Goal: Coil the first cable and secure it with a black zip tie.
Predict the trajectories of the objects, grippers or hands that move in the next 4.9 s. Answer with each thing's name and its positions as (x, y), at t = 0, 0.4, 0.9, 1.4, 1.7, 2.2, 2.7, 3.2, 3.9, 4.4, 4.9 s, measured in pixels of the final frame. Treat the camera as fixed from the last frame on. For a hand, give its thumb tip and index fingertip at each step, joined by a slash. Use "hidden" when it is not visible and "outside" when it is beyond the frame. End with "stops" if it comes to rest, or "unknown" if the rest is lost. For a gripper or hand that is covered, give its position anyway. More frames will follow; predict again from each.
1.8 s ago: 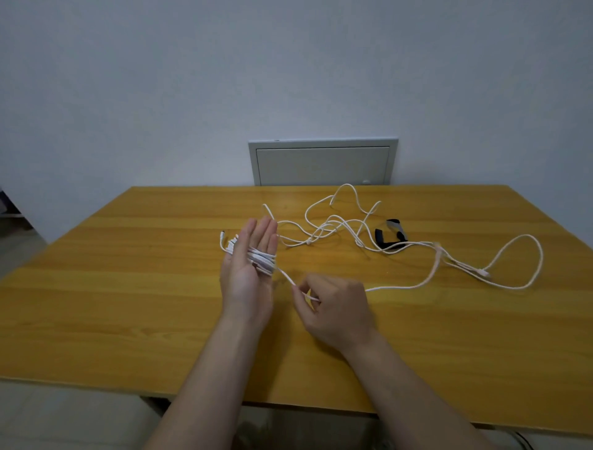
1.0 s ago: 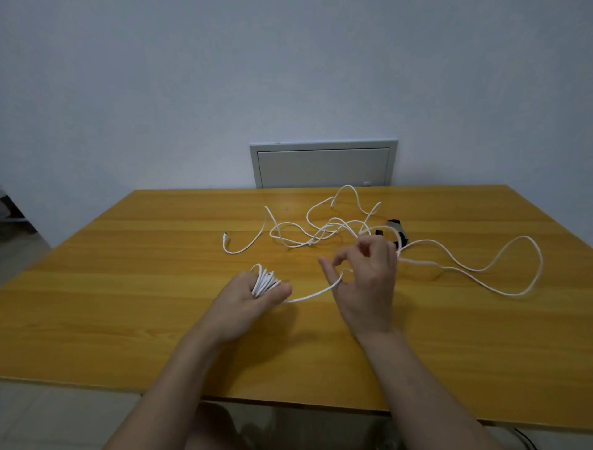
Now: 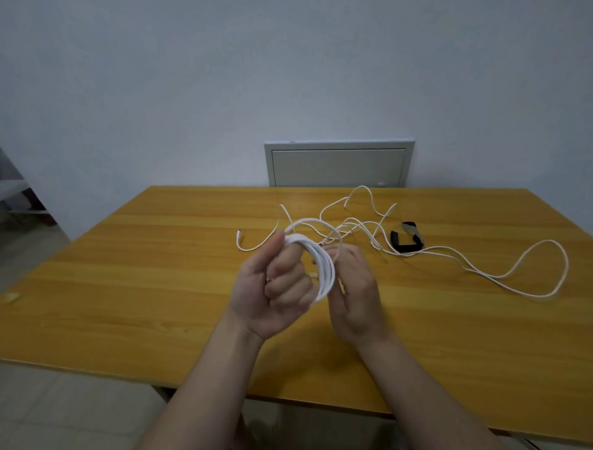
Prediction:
white charging cable: (313, 264) (282, 231) (262, 248) (281, 255) (293, 273) (295, 279) (305, 291) (303, 290) (299, 285) (293, 272) (285, 268)
left hand: (297, 236)/(281, 269) (260, 205)/(269, 215) (246, 212)/(262, 217) (297, 252)/(294, 277) (307, 263)/(299, 295) (305, 254)/(289, 288) (320, 318)/(303, 313) (324, 291)/(298, 312) (302, 257)/(290, 285) (289, 250)/(295, 280) (269, 242)/(274, 274)
right hand: (325, 264)/(317, 267) (313, 273)/(309, 287) (306, 283)/(309, 300) (317, 269)/(338, 290) (333, 258)/(334, 284) (353, 236)/(351, 236) (320, 269)/(309, 271) (315, 276)/(307, 279) (333, 254)/(323, 247) (300, 266)/(303, 245) (347, 217)/(361, 246)

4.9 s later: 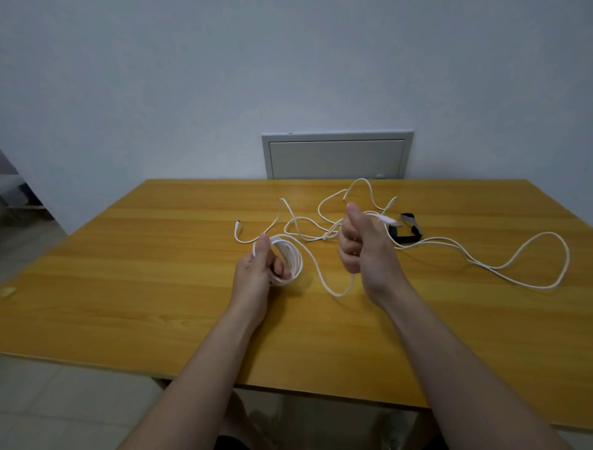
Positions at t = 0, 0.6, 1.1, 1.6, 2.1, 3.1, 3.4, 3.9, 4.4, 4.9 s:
white charging cable: (282, 260) (273, 265) (299, 265) (311, 265) (299, 269) (310, 292) (310, 288) (309, 298) stops
left hand: (266, 233)/(271, 265) (250, 232)/(248, 264) (279, 226)/(283, 263) (294, 240)/(313, 256) (264, 223)/(308, 260) (309, 234)/(294, 276) (306, 229)/(292, 274) (297, 253)/(307, 280) (298, 249)/(313, 259) (302, 245)/(313, 263)
right hand: (344, 208)/(359, 237) (348, 238)/(337, 269) (299, 258)/(318, 261) (316, 243)/(329, 252) (305, 236)/(316, 255) (308, 253)/(321, 271) (306, 252)/(320, 268) (302, 260)/(321, 275) (304, 256)/(320, 270) (305, 255)/(325, 274)

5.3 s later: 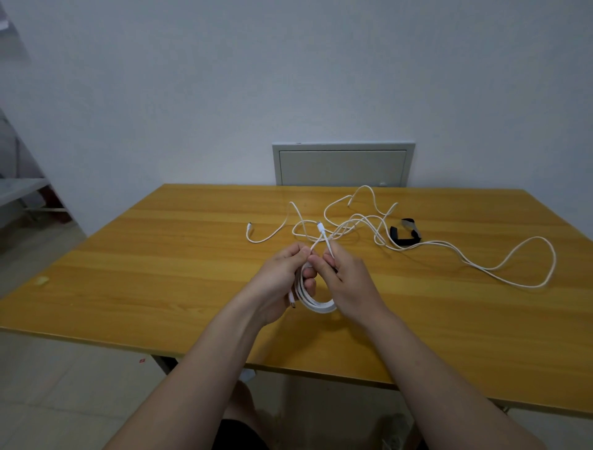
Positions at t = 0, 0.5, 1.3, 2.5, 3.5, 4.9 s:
white charging cable: (316, 288) (293, 275) (306, 266) (305, 251) (266, 231) (324, 251)
left hand: (311, 249)/(318, 260) (283, 245)/(288, 251) (293, 238)/(293, 249) (280, 226)/(289, 235) (247, 220)/(246, 229) (297, 237)/(308, 240)
right hand: (310, 257)/(325, 269) (335, 247)/(328, 265) (312, 268)/(302, 268) (304, 274)/(307, 241) (396, 240)/(391, 239) (322, 261)/(322, 247)

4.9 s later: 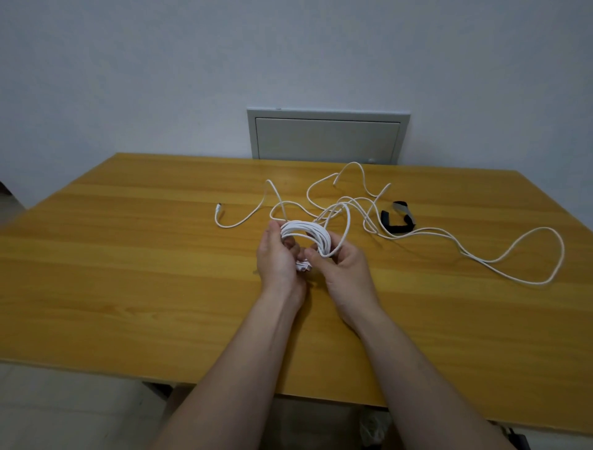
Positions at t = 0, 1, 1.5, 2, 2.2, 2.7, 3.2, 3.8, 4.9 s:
white charging cable: (308, 241) (336, 243) (349, 234) (355, 237) (356, 237) (356, 235) (348, 237) (345, 238) (332, 243)
left hand: (276, 223)/(289, 228) (307, 214)/(325, 232) (337, 250)/(328, 251) (290, 228)/(286, 242) (258, 210)/(260, 227) (251, 218)/(246, 223) (276, 217)/(273, 218) (257, 228)/(285, 231) (333, 242)/(332, 224)
right hand: (306, 254)/(305, 237) (318, 249)/(312, 249) (335, 234)/(322, 241) (335, 238)/(326, 239) (337, 237)/(326, 238) (351, 226)/(328, 235) (325, 247)/(318, 242) (325, 252)/(318, 244) (319, 263)/(309, 254)

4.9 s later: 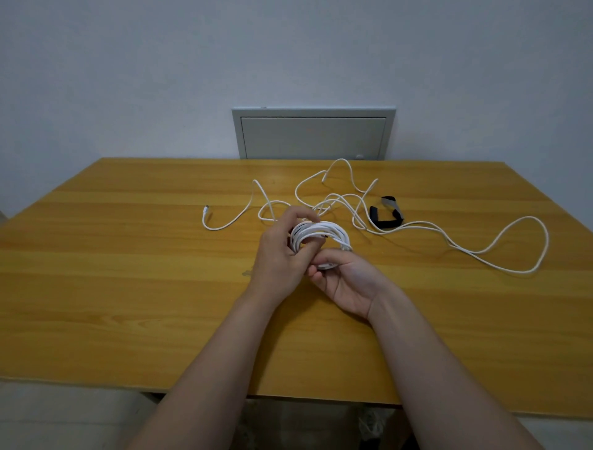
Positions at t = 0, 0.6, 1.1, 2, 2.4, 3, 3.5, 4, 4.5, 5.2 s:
white charging cable: (320, 241) (326, 241) (331, 239) (312, 248) (311, 256) (297, 246) (305, 237) (311, 238) stops
left hand: (320, 240)/(318, 222) (308, 235)/(313, 228) (322, 233)/(319, 230) (304, 198)/(295, 192) (291, 208)/(294, 205) (270, 216)/(280, 222) (281, 226)/(283, 219) (281, 226)/(284, 226) (289, 227)/(299, 225) (297, 215)/(320, 219)
right hand: (308, 262)/(297, 253) (309, 261)/(303, 254) (311, 253)/(306, 248) (301, 269)/(299, 262) (307, 277)/(310, 269) (306, 256)/(304, 238) (325, 228)/(323, 221) (317, 239)/(327, 214) (329, 230)/(319, 219) (329, 230)/(320, 224)

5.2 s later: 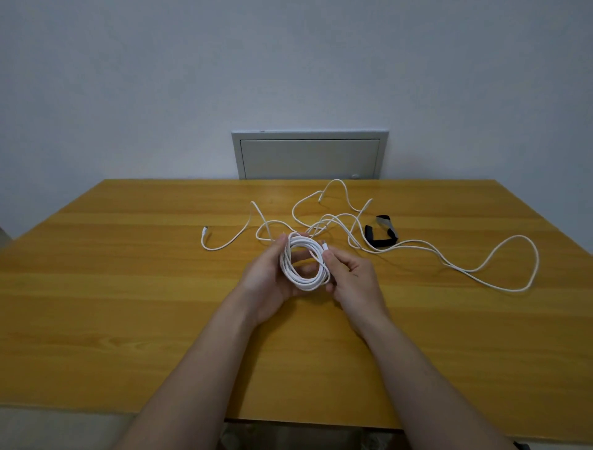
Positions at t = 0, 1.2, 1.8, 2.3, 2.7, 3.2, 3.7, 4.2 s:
white charging cable: (305, 263) (287, 268) (284, 268) (278, 267) (296, 280) (276, 267) (284, 269) (286, 267)
black cable tie strap: hidden (372, 238) (384, 186) (328, 231) (339, 238) (319, 244) (295, 256) (290, 260)
gray cable tie strap: (385, 224) (382, 220) (375, 233) (338, 302) (322, 331) stops
left hand: (292, 236)/(315, 240) (277, 237)/(308, 243) (273, 235)/(304, 244) (279, 239)/(302, 244) (306, 265)/(329, 267) (276, 240)/(295, 246) (282, 238)/(302, 248) (281, 237)/(305, 246)
right hand: (324, 251)/(315, 244) (384, 243)/(379, 239) (381, 183)/(375, 185) (323, 237)/(318, 242) (332, 236)/(333, 243) (328, 251)/(317, 246) (309, 263)/(303, 259) (312, 275)/(303, 262)

